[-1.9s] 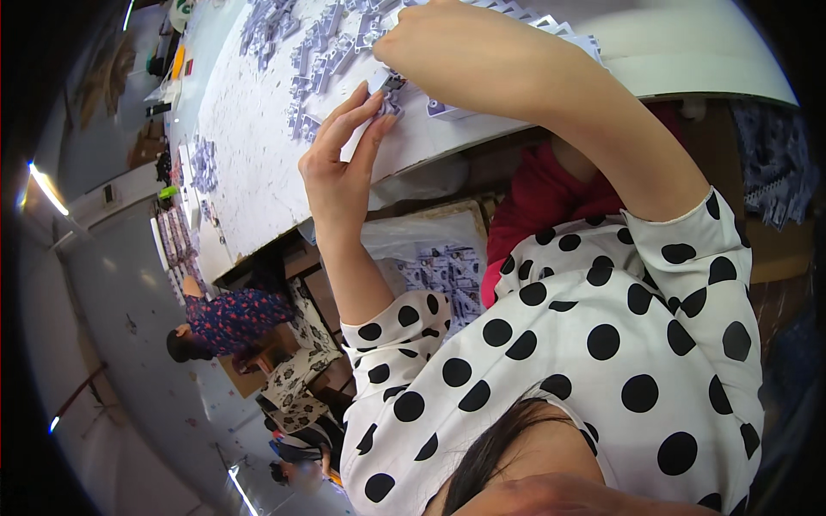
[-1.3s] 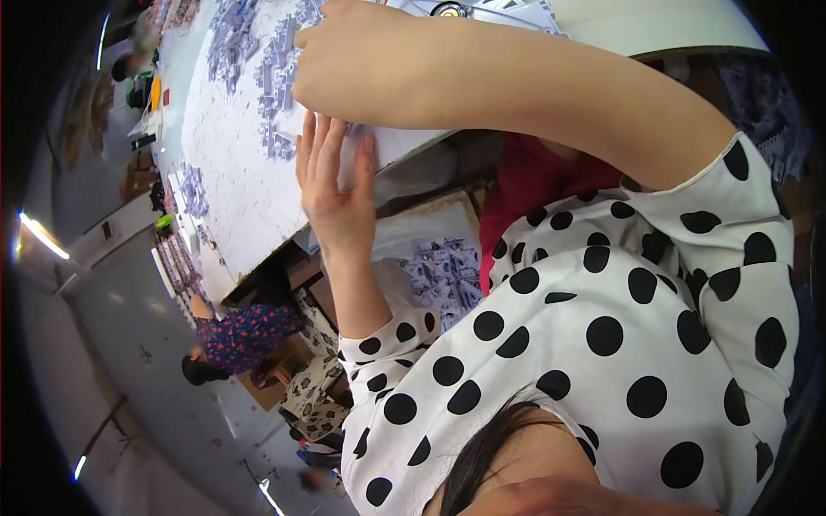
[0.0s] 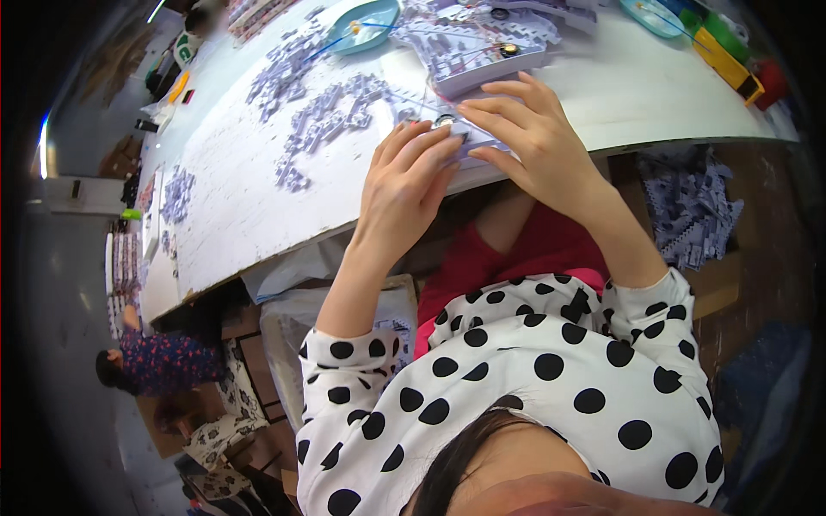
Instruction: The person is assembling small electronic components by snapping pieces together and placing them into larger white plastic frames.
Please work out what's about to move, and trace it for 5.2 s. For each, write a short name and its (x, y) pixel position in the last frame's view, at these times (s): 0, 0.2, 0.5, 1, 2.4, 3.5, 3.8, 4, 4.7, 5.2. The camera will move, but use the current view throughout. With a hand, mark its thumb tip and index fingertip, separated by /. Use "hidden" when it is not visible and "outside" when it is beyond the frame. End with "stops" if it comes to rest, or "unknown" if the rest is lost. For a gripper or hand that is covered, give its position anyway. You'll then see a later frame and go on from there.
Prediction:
white plastic frame with wiring: (441, 121) (462, 136) (435, 148) (662, 153) (688, 81) stops
white plastic frame with wiring: (478, 54) (478, 54) (478, 54) (478, 54) (461, 53) (448, 61) (464, 72) (470, 79) (480, 78) (482, 54)
left hand: (447, 164)/(454, 138) (424, 153)/(425, 120) (322, 164)/(317, 145) (312, 166)/(304, 150) (358, 167)/(352, 146) (423, 95)/(423, 74) (431, 79)/(425, 73) (451, 100)/(442, 91) (462, 89)/(457, 82) (459, 56)/(456, 56)
right hand: (481, 148)/(468, 116) (514, 164)/(517, 132) (478, 178)/(488, 168) (696, 226)/(706, 223) (510, 73)/(512, 66) (450, 95)/(449, 85) (475, 124)/(482, 94) (476, 137)/(486, 109) (478, 136)/(489, 123) (467, 97)/(477, 73)

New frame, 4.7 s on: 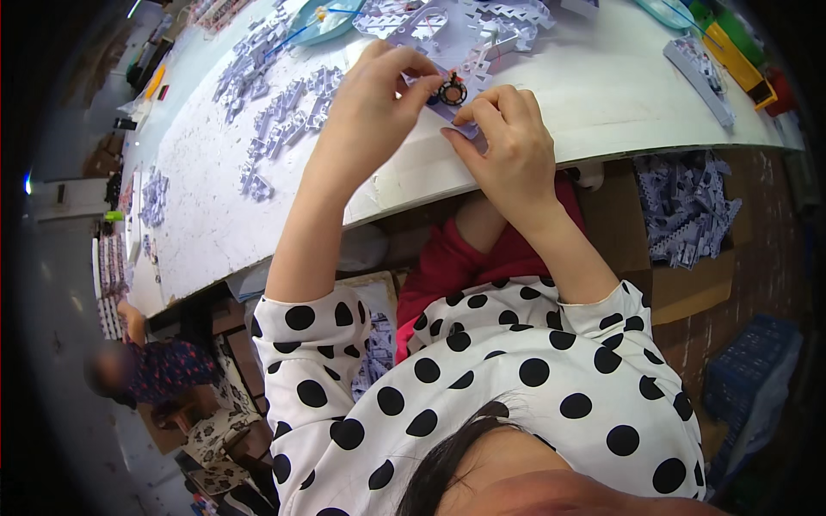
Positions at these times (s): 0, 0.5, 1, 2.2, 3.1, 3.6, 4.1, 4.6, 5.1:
white plastic frame with wiring: (458, 64) (460, 37) (438, 71) stops
small wired motor: hidden (427, 78) (387, 85) (400, 153) (414, 156) (416, 156) (418, 169) (418, 168) (411, 161)
small plastic gearbox cover: hidden hidden hidden hidden hidden hidden hidden (266, 67) (364, 136)
left hand: (433, 81)/(428, 72) (427, 44)/(426, 43) (379, 88)/(378, 58) (345, 137)/(337, 119) (412, 189)/(398, 127) (411, 189)/(402, 136) (264, 83)/(251, 80) (259, 80)/(255, 70) (353, 160)/(328, 128)
right hand: (452, 134)/(465, 119) (438, 91)/(449, 64) (430, 113)/(443, 59) (425, 159)/(406, 144) (436, 161)/(423, 146) (436, 165)/(434, 152) (433, 173)/(421, 159) (427, 179)/(418, 154) (391, 173)/(379, 137)

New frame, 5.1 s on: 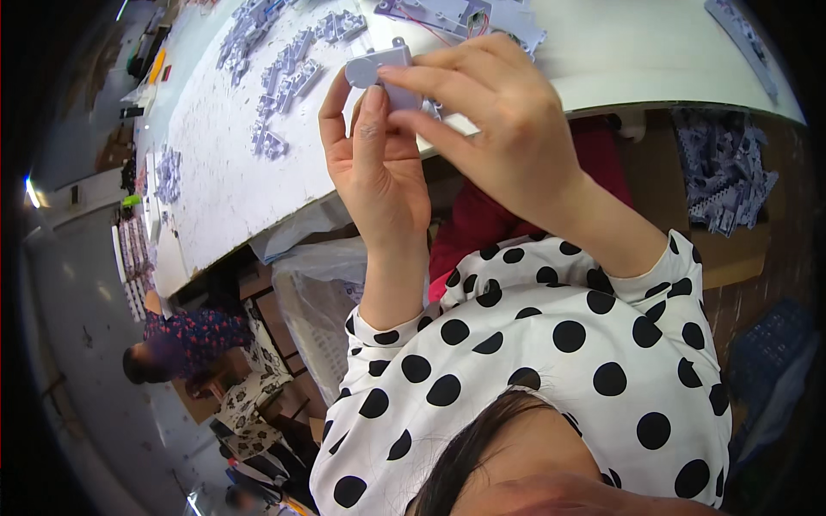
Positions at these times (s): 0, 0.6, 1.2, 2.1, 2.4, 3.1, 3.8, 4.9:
small plastic gearbox housing: (428, 118) (428, 120) (434, 114) (429, 108) (431, 109) (447, 103) (440, 107) (411, 89)
small plastic gearbox cover: (381, 75) (382, 79) (413, 100) (405, 95) (411, 90) (430, 83) (423, 92) (399, 80)
left hand: (369, 103)/(339, 73) (383, 103)/(368, 94) (411, 133)/(398, 105) (388, 132)/(376, 108) (393, 130)/(381, 103) (410, 129)/(412, 96) (419, 132)/(423, 105) (409, 103)/(391, 71)
right hand: (415, 114)/(398, 74) (425, 103)/(414, 77) (443, 89)/(420, 67) (467, 97)/(447, 64) (468, 93)/(463, 74) (476, 99)/(464, 54) (473, 100)/(476, 93) (442, 80)/(430, 71)

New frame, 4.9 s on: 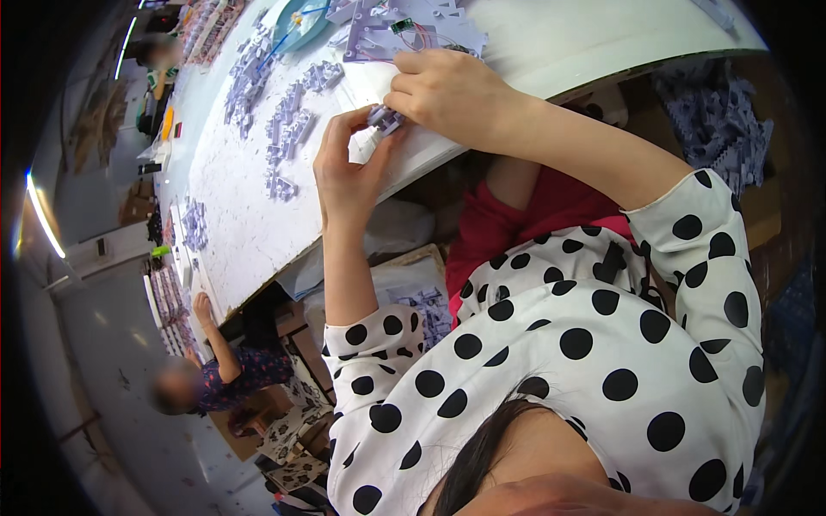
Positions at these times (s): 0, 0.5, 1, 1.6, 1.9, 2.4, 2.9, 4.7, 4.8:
white plastic frame with wiring: (403, 31) (403, 31) (402, 19) (402, 26) (439, 17) hidden outside stops
white plastic frame with wiring: hidden hidden hidden hidden hidden (405, 15) (405, 15) (455, 45) (455, 45)
small plastic gearbox housing: (387, 121) (391, 120) (348, 29) hidden hidden hidden hidden hidden hidden
small plastic gearbox cover: (378, 115) (384, 115) (336, 23) hidden hidden hidden hidden hidden hidden
left hand: (392, 134)/(370, 108) (390, 134)/(375, 115) (353, 58)/(335, 29) (323, 106)/(301, 79) (318, 135)/(300, 112) (329, 127)/(309, 105) (335, 126)/(313, 102) (438, 61)/(430, 61) (429, 54)/(423, 56)
right hand: (415, 107)/(403, 101) (417, 107)/(405, 99) (432, 71)/(418, 15) (432, 71)/(440, 50) (494, 65)/(508, 49) unknown

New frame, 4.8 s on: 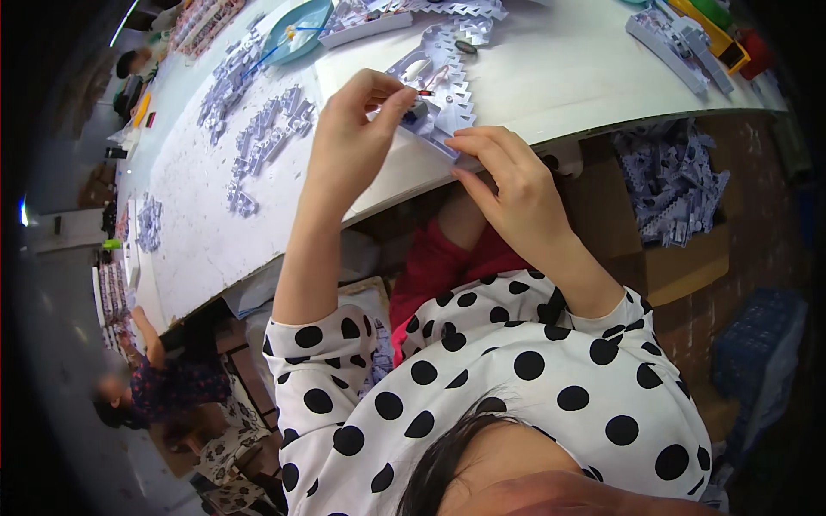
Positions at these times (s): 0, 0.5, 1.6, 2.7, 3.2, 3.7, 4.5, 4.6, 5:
white plastic frame with wiring: (436, 90) (438, 83) (407, 78) stops
small wired motor: (410, 116) (356, 125) (373, 150) (378, 161) (387, 161) (388, 171) stops
small plastic gearbox housing: hidden hidden hidden (377, 179) (379, 175) (372, 183) (374, 186) (376, 182) (361, 186)
small plastic gearbox cover: hidden hidden hidden hidden hidden hidden (210, 118) (226, 112) (324, 128)
left hand: (410, 96)/(405, 96) (368, 136)/(361, 112) (358, 155)/(367, 139) (378, 191)/(364, 155) (382, 194)/(371, 154) (224, 108)/(216, 99) (216, 121)/(213, 114) (224, 120)/(229, 111) (322, 141)/(326, 128)
right hand: (459, 171)/(457, 145) (476, 129)/(477, 109) (381, 158)/(365, 132) (400, 166)/(393, 152) (414, 160)/(405, 155) (412, 167)/(396, 163) (411, 170)/(401, 165) (405, 170)/(395, 159) (361, 145)/(343, 111)

